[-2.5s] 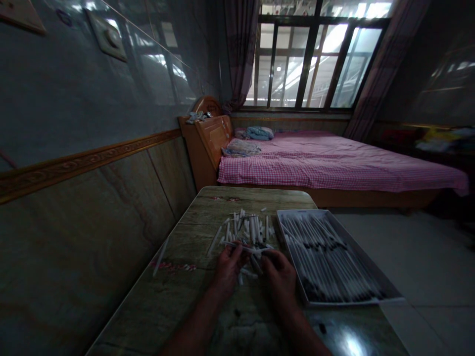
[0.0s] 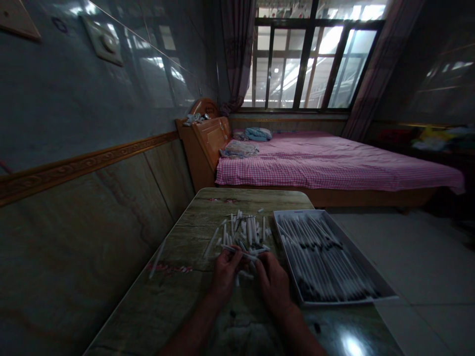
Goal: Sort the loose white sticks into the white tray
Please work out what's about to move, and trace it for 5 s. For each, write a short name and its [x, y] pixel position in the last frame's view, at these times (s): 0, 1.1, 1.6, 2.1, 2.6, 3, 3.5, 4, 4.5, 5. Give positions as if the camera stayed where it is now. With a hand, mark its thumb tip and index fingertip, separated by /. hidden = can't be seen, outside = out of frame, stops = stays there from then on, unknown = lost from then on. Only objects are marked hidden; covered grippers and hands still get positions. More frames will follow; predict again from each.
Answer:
left hand: [243, 251]/[240, 251] [246, 253]/[243, 253] [227, 241]/[227, 241] [228, 247]/[229, 238] [228, 248]/[231, 242] [233, 252]/[232, 243] [221, 242]/[224, 237] [235, 253]/[235, 244] [233, 251]/[237, 245] [248, 260]/[251, 254]

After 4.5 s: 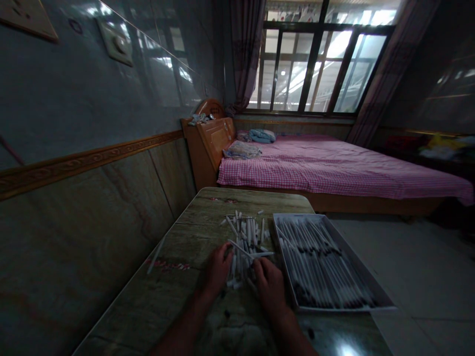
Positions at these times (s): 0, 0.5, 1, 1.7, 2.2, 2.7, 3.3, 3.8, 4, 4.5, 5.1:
left hand: [231, 251]/[235, 246] [245, 261]/[248, 255] [242, 252]/[241, 252] [243, 250]/[242, 253] [244, 254]/[243, 256] [227, 241]/[232, 241] [227, 241]/[230, 243] [223, 240]/[227, 243] [228, 243]/[231, 246] [233, 246]/[238, 252] [220, 235]/[221, 237]
right hand: [255, 261]/[253, 274] [254, 261]/[250, 271] [252, 263]/[247, 269] [250, 263]/[249, 276] [252, 263]/[249, 276] [254, 264]/[247, 260] [328, 273]/[325, 273] [281, 266]/[276, 265] [260, 258]/[253, 258] [244, 256]/[237, 257] [245, 219]/[242, 219]

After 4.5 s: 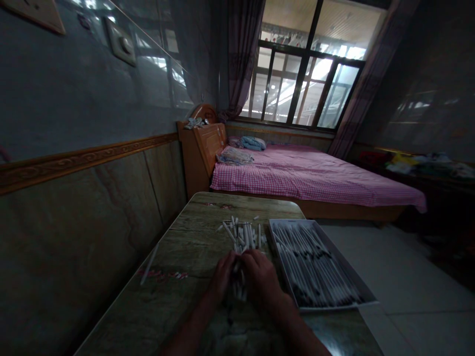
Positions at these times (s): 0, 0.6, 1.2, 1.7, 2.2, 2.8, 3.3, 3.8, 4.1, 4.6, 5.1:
white pen-like stick: hidden [215, 245] [214, 246] [216, 247] [219, 247] [222, 249] [232, 252] [238, 256] stops
left hand: [236, 251]/[239, 258] [221, 241]/[220, 243] [218, 242]/[219, 244] [217, 246]/[220, 243] [220, 244]/[225, 243] [224, 244]/[224, 246] [236, 248]/[233, 251] [246, 256]/[240, 255] stops
right hand: [247, 261]/[239, 262] [242, 225]/[239, 225] [242, 223]/[239, 224] [239, 241]/[238, 241] [237, 253]/[235, 246] [237, 313]/[230, 317] [241, 308]/[235, 313] [259, 273]/[259, 269] stops

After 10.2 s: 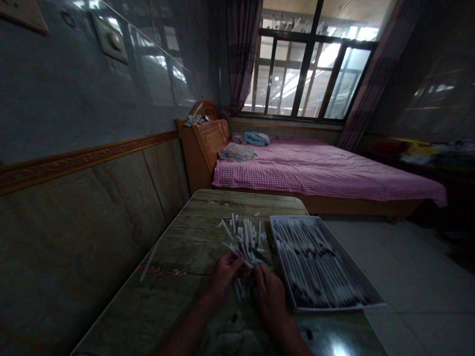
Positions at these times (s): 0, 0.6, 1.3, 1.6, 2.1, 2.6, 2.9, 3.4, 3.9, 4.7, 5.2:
white pen-like stick: [237, 255] [238, 255] [239, 256] [239, 256] [239, 255] [240, 255] [239, 256] [238, 254] [303, 259] hidden hidden
left hand: [245, 256]/[241, 257] [245, 257]/[242, 258] [246, 257]/[243, 258] [247, 257]/[243, 258] [246, 257]/[243, 257] [246, 257]/[242, 258] [248, 261]/[243, 260] [246, 259]/[244, 257] [240, 251]/[241, 258] [237, 250]/[239, 256] [234, 247]/[237, 253]
right hand: [257, 268]/[253, 281] [257, 268]/[253, 280] [255, 267]/[251, 281] [255, 269]/[250, 285] [255, 268]/[250, 282] [257, 269]/[253, 282] [259, 270]/[254, 284] [255, 273]/[248, 270] [303, 249]/[299, 247] [301, 261]/[301, 268] [273, 264]/[270, 267]

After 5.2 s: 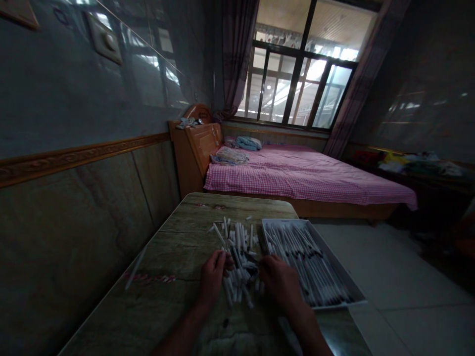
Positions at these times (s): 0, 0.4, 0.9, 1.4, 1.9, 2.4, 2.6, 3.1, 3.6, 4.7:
white pen-like stick: hidden hidden [236, 262] [236, 261] [237, 266] [215, 249] [215, 248] [216, 248] [218, 248] [221, 249]
left hand: [227, 251]/[229, 257] [226, 251]/[228, 257] [229, 253]/[230, 260] [230, 254]/[232, 260] [236, 262]/[239, 261] [223, 248]/[225, 255] [224, 248]/[224, 255] [225, 249]/[225, 256] [227, 249]/[226, 256] [229, 253]/[230, 255]
right hand: [264, 266]/[262, 270] [246, 275]/[244, 273] [245, 275]/[247, 274] [247, 275]/[248, 276] [240, 273]/[239, 270] [250, 267]/[246, 257] [239, 280]/[235, 265] [253, 271]/[242, 262] [250, 268]/[243, 264] [249, 269]/[244, 261]

